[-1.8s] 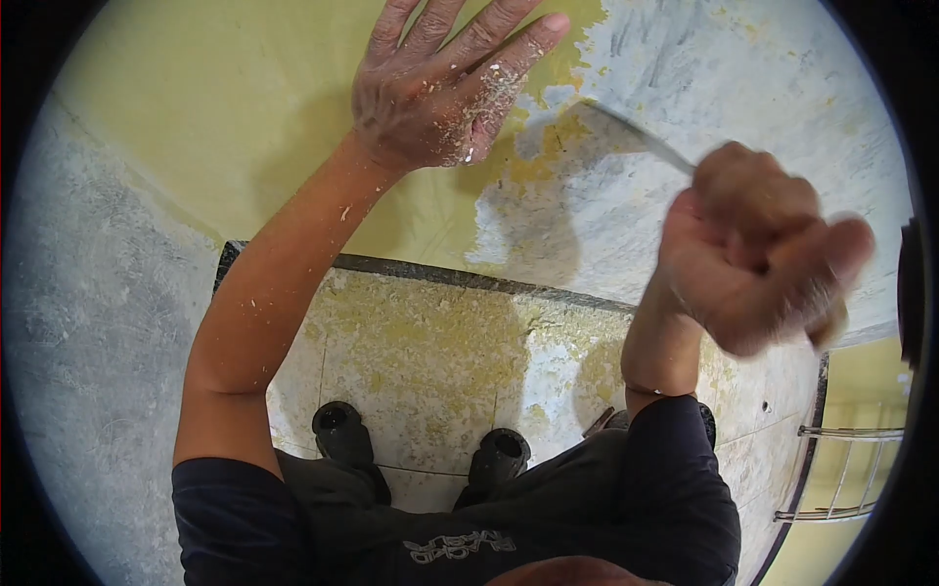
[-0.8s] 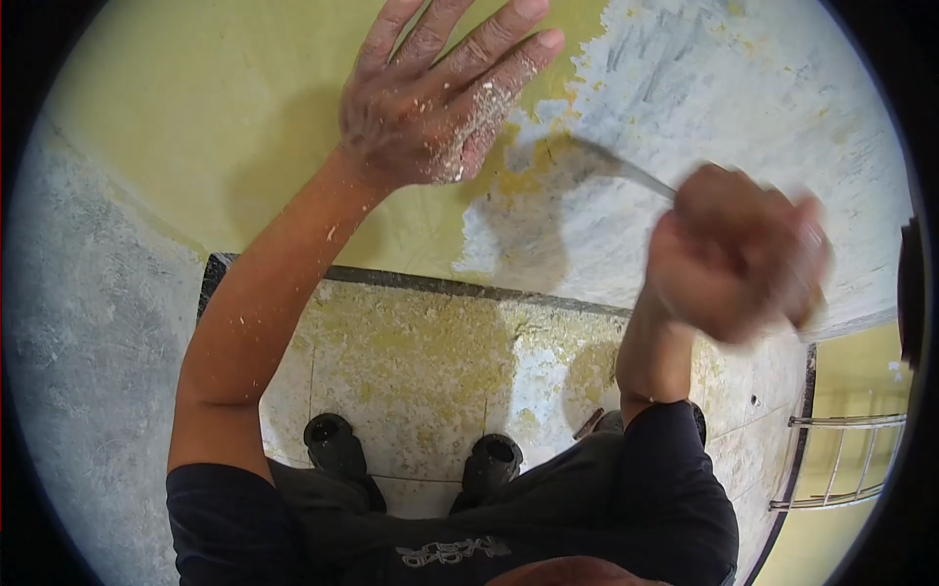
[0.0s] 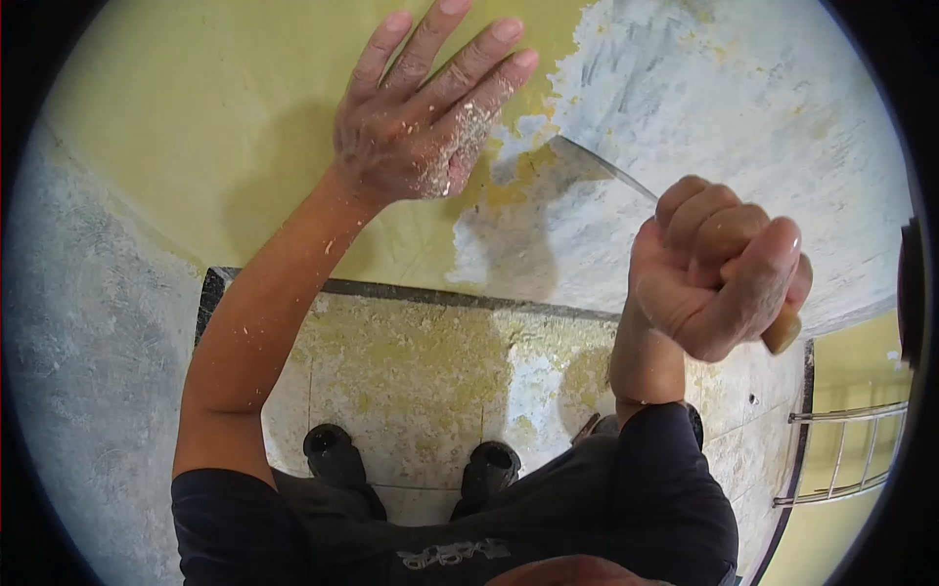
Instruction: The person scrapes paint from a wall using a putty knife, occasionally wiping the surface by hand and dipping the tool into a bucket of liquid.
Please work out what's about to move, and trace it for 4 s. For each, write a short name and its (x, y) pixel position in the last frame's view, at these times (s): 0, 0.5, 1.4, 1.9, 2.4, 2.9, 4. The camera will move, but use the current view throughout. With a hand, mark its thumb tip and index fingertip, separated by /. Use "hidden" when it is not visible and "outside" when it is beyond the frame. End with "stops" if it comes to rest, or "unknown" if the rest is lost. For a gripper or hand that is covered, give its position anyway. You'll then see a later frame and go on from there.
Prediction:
putty knife with wooden handle: (654, 201) (596, 200) (606, 204) (582, 186) (597, 176) (556, 176) (560, 182)
left hand: (477, 105)/(510, 60) (481, 99)/(518, 56) (477, 105)/(517, 60) (433, 101)/(501, 61) (429, 115)/(497, 63) stops
right hand: (754, 249)/(699, 269) (637, 199)/(645, 206) (741, 234)/(691, 277) (707, 180)/(679, 245) (746, 198)/(705, 238) (675, 177)/(634, 231) (595, 160)/(600, 206)

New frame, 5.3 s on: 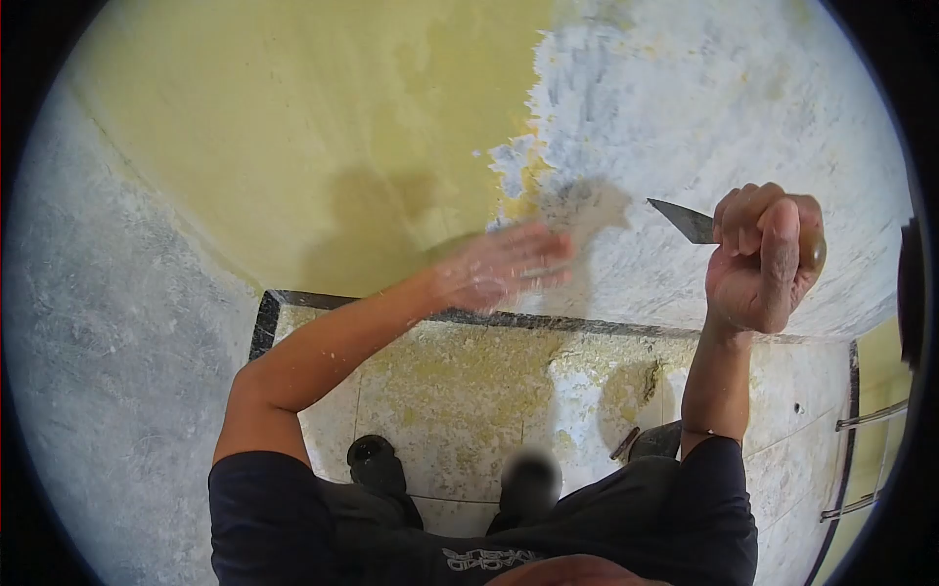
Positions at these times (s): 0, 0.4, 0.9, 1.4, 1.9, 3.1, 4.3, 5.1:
putty knife with wooden handle: (712, 231) (759, 244) (551, 232) (545, 219) (528, 230) (523, 214) (525, 172) (540, 215)
left hand: (516, 294)/(566, 261) (569, 328)/(589, 285) (552, 150)/(565, 168) (530, 159)/(557, 192) (518, 179)/(513, 229) (515, 163)/(524, 203) (519, 117)/(513, 172) (532, 163)/(532, 215)
right hand: (780, 207)/(771, 244) (819, 242)/(805, 250) (546, 376)/(560, 335) (525, 275)/(594, 190) (521, 261)/(554, 199) (518, 255)/(541, 185) (517, 211)/(545, 136) (538, 243)/(558, 181)

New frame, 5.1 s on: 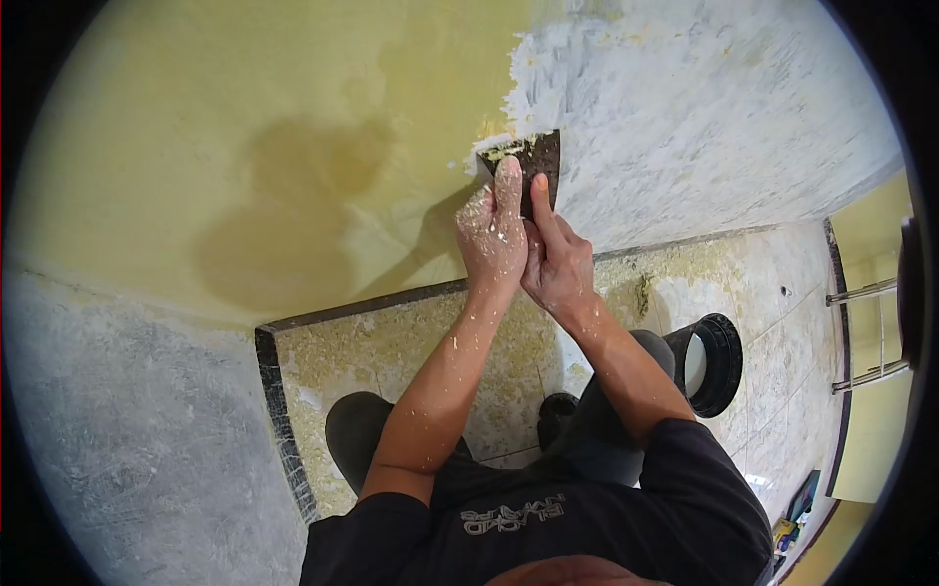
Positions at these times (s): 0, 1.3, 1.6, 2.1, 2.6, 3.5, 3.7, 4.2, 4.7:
putty knife with wooden handle: (527, 208) (516, 208) (509, 206) (502, 153) (502, 143) (515, 210) (515, 162) (515, 174) (498, 131)
left hand: (510, 160)/(518, 209) (494, 159)/(513, 205) (494, 157)/(508, 201) (484, 95)/(493, 155) (479, 94)/(488, 152) (500, 156)/(511, 213) (494, 102)/(506, 160) (494, 86)/(496, 151) (473, 44)/(479, 132)
right hand: (528, 230)/(538, 170) (521, 245)/(529, 173) (514, 246)/(524, 173) (500, 200)/(523, 109) (506, 196)/(521, 108) (512, 247)/(531, 172) (513, 208)/(533, 118) (513, 200)/(528, 106) (492, 177)/(517, 66)

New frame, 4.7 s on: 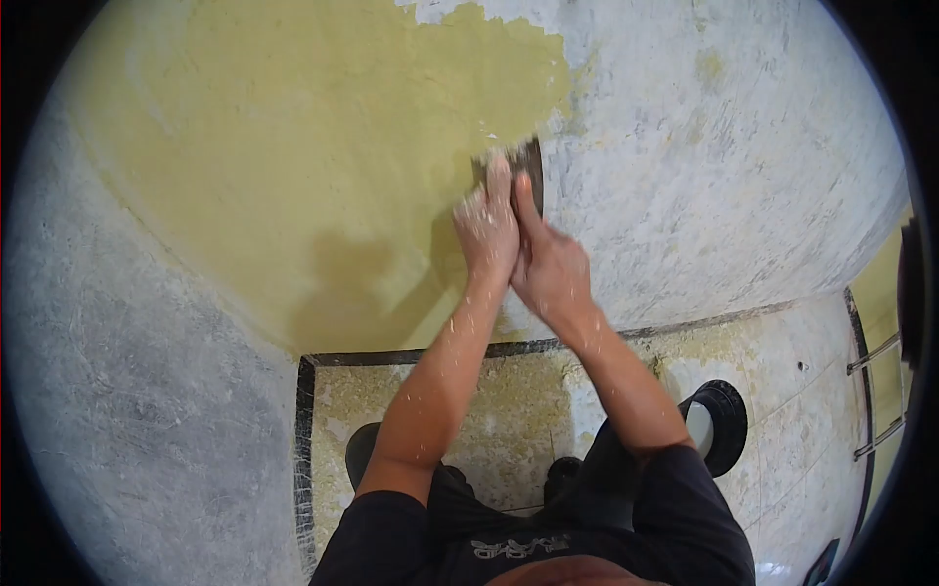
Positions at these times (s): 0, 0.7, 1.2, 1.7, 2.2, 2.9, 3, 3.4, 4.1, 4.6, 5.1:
putty knife with wooden handle: (514, 205) (533, 256) (544, 268) (515, 266) (523, 295) (513, 293) (510, 293) (507, 293) (506, 291) (513, 257) (535, 304)
left hand: (501, 154)/(505, 207) (525, 216)/(530, 254) (536, 227)/(537, 263) (505, 236)/(513, 271) (508, 270)/(521, 299) (501, 267)/(511, 288) (500, 268)/(510, 287) (497, 264)/(503, 293) (501, 259)/(510, 282) (502, 229)/(512, 256) (519, 277)/(535, 297)
right hand: (509, 233)/(523, 167) (532, 279)/(544, 226) (543, 285)/(550, 236) (519, 296)/(522, 245) (526, 317)/(533, 272) (514, 320)/(520, 270) (512, 322)/(519, 270) (504, 314)/(518, 268) (504, 311)/(516, 265) (511, 282)/(517, 234) (534, 313)/(557, 274)

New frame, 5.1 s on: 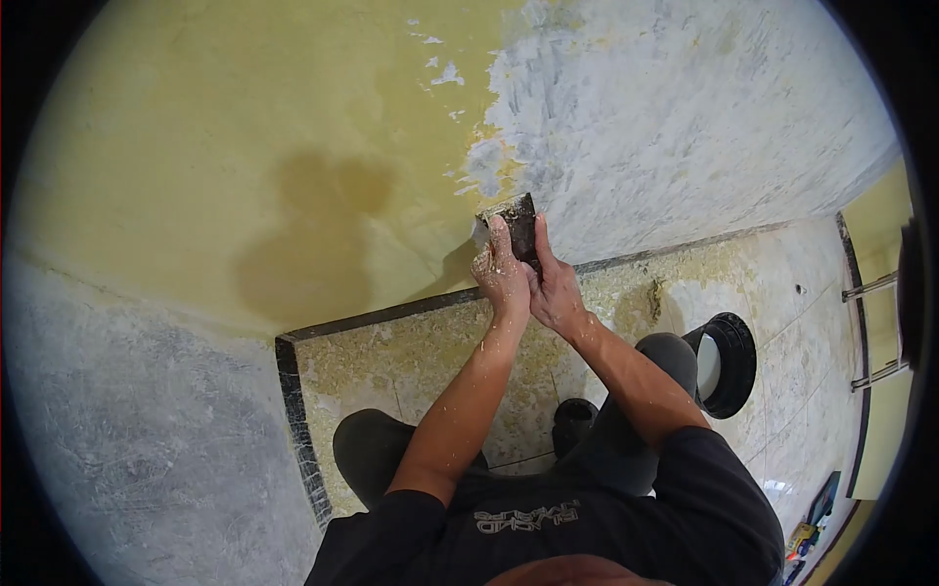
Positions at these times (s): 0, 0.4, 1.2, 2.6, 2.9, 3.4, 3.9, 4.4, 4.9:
left hand: (498, 220)/(521, 242) (501, 214)/(521, 229) (504, 214)/(508, 239) (515, 208)/(516, 239) (512, 206)/(517, 242) (513, 206)/(517, 241) (515, 209)/(516, 246) (514, 207)/(518, 239) (502, 205)/(514, 230)

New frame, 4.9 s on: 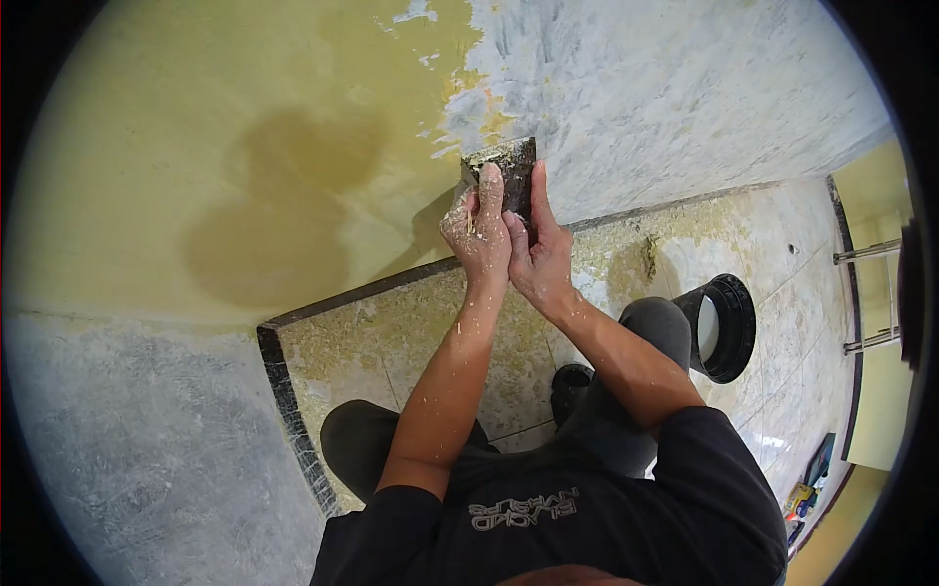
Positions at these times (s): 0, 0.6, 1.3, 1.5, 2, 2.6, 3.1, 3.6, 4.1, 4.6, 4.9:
putty knife with wooden handle: (515, 204) (513, 206) (513, 206) (513, 207) (517, 200) (527, 207) (521, 188) (516, 197) (517, 183) (517, 198) (517, 201)
left hand: (488, 166)/(503, 194) (491, 163)/(500, 199) (487, 157)/(500, 198) (487, 157)/(498, 201) (489, 152)/(503, 194) (504, 160)/(513, 195) (490, 149)/(510, 175) (494, 147)/(499, 189) (487, 138)/(495, 175) (493, 145)/(497, 187) (497, 145)/(497, 187)
right hand: (512, 214)/(544, 160) (508, 217)/(541, 161) (512, 219)/(545, 158) (508, 222)/(542, 159) (515, 213)/(548, 147) (530, 220)/(554, 155) (526, 209)/(545, 143) (517, 213)/(548, 150) (516, 202)/(543, 138) (513, 213)/(551, 144) (517, 219)/(549, 150)

